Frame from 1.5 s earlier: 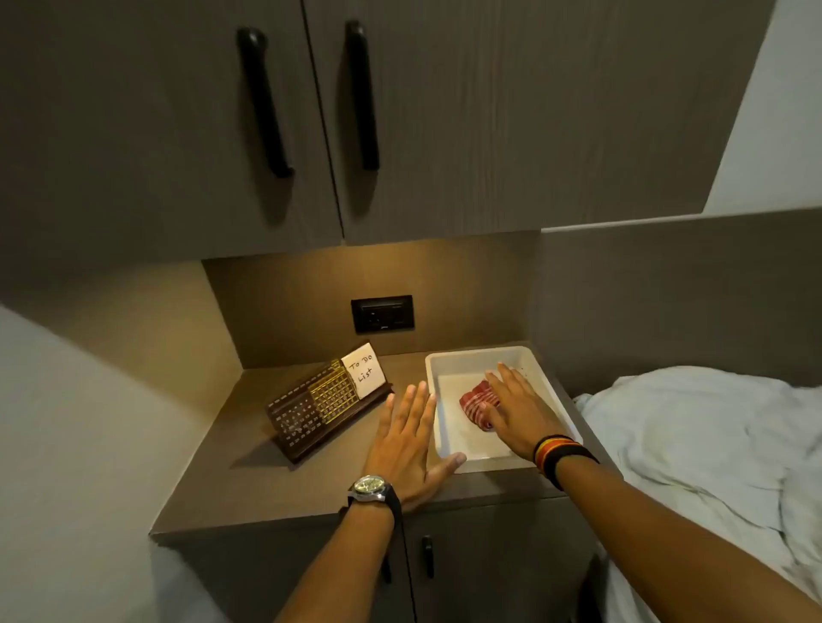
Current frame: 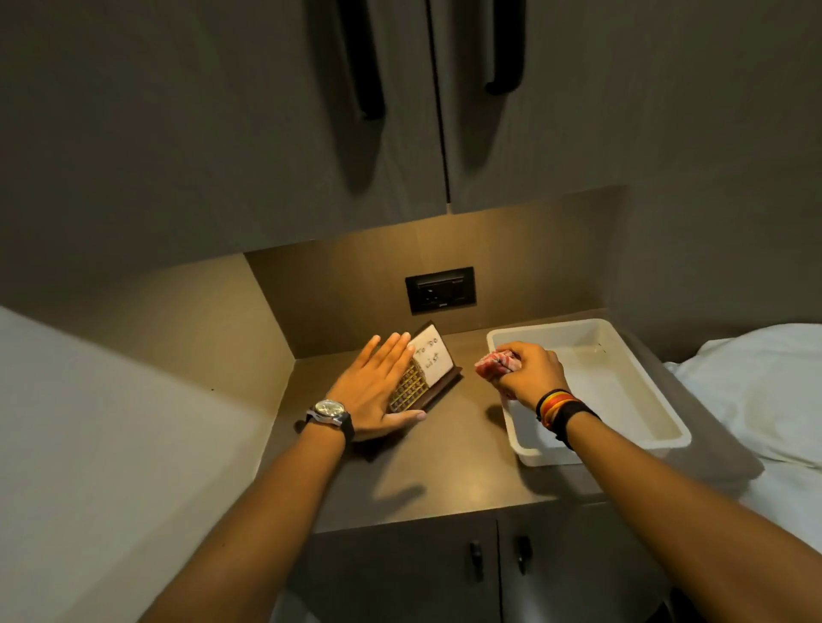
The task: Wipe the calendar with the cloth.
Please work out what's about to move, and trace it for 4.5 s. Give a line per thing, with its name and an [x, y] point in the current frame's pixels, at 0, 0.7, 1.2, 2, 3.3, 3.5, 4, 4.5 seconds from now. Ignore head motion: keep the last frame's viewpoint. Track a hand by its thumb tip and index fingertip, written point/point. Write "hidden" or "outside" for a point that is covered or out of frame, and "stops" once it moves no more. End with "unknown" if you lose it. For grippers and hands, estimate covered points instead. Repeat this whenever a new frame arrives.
red checkered cloth: [497, 365] [398, 381] [395, 411] [411, 401] [420, 419] [431, 380] [431, 371] [414, 365]
brown wooden desk calendar: [406, 383] [393, 394] [418, 385] stops
left hand: [420, 414]/[407, 344] [366, 447]/[376, 355] [400, 452]/[387, 362] [411, 447]/[388, 365] [419, 449]/[394, 356] stops
right hand: [486, 370]/[490, 356] [396, 392]/[405, 370] [403, 441]/[405, 391] [416, 421]/[412, 379] [429, 438]/[429, 398] [434, 390]/[435, 367] [437, 385]/[435, 361] [418, 380]/[411, 353]

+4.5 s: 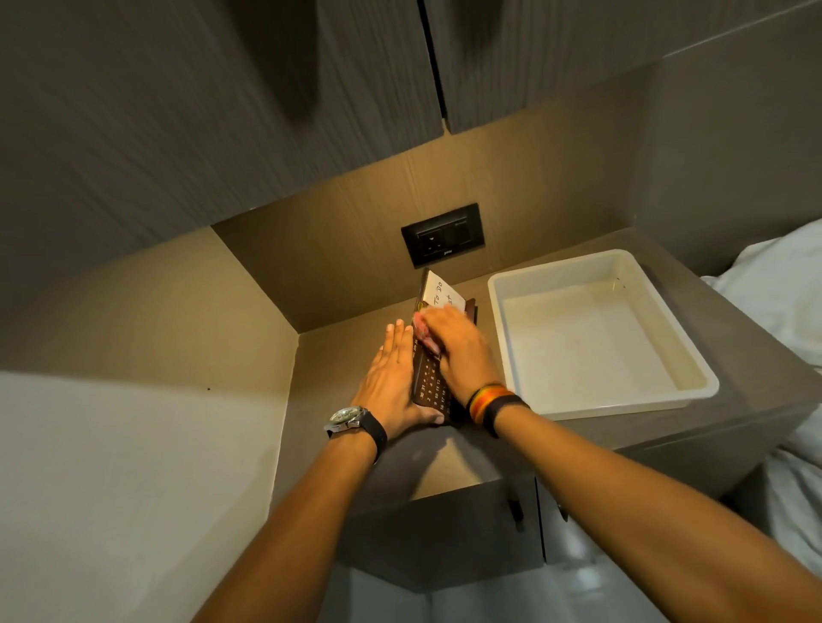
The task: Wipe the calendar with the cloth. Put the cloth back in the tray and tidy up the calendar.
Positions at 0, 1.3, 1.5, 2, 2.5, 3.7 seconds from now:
red checkered cloth: [426, 333] [434, 405] [462, 375] [574, 335] [579, 327] [579, 327]
brown wooden desk calendar: [439, 347] [444, 338] [443, 345] [444, 341] [444, 341] [413, 345]
left hand: [447, 414]/[403, 321] [446, 391]/[407, 317] [444, 406]/[401, 313] [547, 374]/[491, 316] [537, 382]/[491, 350] [336, 351]/[353, 362]
right hand: [433, 344]/[421, 315] [447, 416]/[429, 369] [478, 369]/[462, 330] [577, 343]/[558, 322] [547, 331]/[542, 303] [473, 300]/[465, 299]

